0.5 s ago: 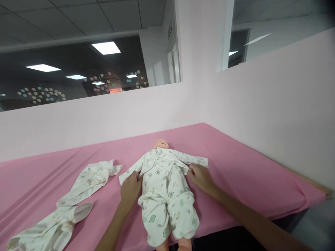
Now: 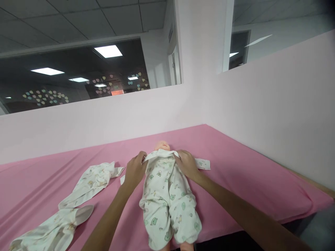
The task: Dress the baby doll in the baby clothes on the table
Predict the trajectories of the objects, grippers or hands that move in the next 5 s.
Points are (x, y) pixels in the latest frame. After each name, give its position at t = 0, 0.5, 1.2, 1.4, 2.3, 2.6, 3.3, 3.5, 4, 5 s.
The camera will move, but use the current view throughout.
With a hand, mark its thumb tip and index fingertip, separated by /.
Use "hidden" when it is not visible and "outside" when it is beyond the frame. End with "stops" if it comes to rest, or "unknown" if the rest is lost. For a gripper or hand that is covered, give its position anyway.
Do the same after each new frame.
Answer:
white baby shirt with green print: (162, 155) (164, 162) (162, 163) (161, 163) (164, 169) (161, 169) (163, 168) (163, 169) (163, 169) (162, 171)
left hand: (147, 161)/(147, 161) (145, 177)/(146, 174) (142, 176)/(146, 174) (138, 185)/(143, 183) (160, 181)/(162, 186) (157, 176)/(158, 180) (161, 153)/(164, 155) (160, 154)/(161, 156) (158, 157)/(160, 157) (158, 160)/(161, 158)
right hand: (175, 156)/(175, 160) (187, 172)/(187, 175) (184, 176)/(178, 172) (168, 175)/(167, 181) (158, 152)/(159, 152) unknown

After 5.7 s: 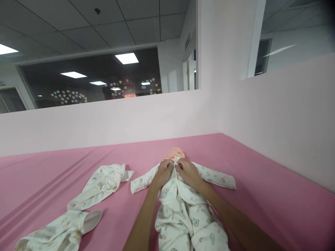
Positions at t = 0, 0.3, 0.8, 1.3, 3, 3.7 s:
white baby shirt with green print: (179, 182) (179, 183) (177, 184) (175, 181) (206, 178) (205, 176)
left hand: (173, 164)/(176, 166) (172, 166)/(176, 168) (170, 166)/(173, 166) (173, 168)/(175, 166) (142, 172)/(142, 170) (148, 172)/(149, 172)
right hand: (178, 165)/(180, 170) (178, 165)/(178, 169) (176, 170)/(177, 168) (182, 178)/(177, 174) unknown

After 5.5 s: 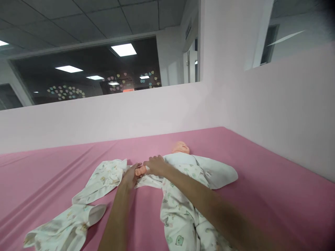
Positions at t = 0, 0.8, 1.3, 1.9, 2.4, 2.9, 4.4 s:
baby doll: (184, 188) (190, 184) (189, 184) (187, 184) (186, 182) stops
white baby shirt with green print: (207, 172) (210, 168) (212, 170) (211, 169) (215, 171) (216, 178) (222, 178)
left hand: (140, 164)/(142, 165) (195, 159)/(195, 159) (200, 161)/(201, 163) (197, 161)/(199, 157) (201, 163)/(202, 162) (208, 167)/(211, 162) (217, 166)/(219, 161)
right hand: (146, 173)/(145, 166) (224, 162)/(229, 166) (222, 166)/(231, 171) (245, 160)/(246, 165) (228, 157)/(228, 158) (216, 160)/(216, 162) (229, 161)/(230, 163)

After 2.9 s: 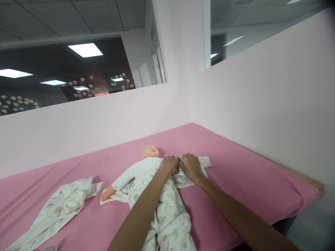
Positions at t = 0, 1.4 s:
right hand: (183, 160)/(184, 162) (194, 158)/(195, 160)

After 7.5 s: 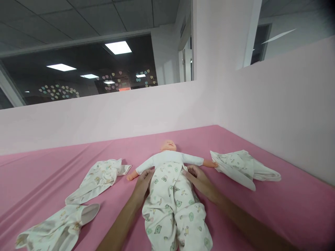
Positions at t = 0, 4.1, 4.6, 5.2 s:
white baby pants with green print: (174, 204) outside outside (186, 198)
right hand: (185, 172)/(184, 172) outside outside (226, 162)/(220, 165)

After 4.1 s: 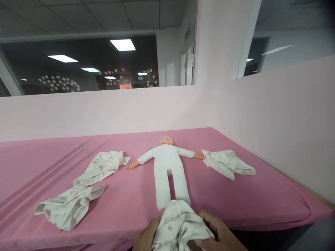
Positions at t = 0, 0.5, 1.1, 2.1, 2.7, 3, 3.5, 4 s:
white baby pants with green print: (180, 227) (183, 226) (178, 169) (170, 178) (185, 156) (187, 138) (183, 153) (191, 153)
right hand: (196, 242)/(197, 235) (226, 248)/(207, 212) (206, 148)/(203, 151) (212, 174)/(191, 159) (221, 111)/(225, 123) (207, 96)/(216, 103) (189, 104)/(191, 108) (195, 105)/(196, 103)

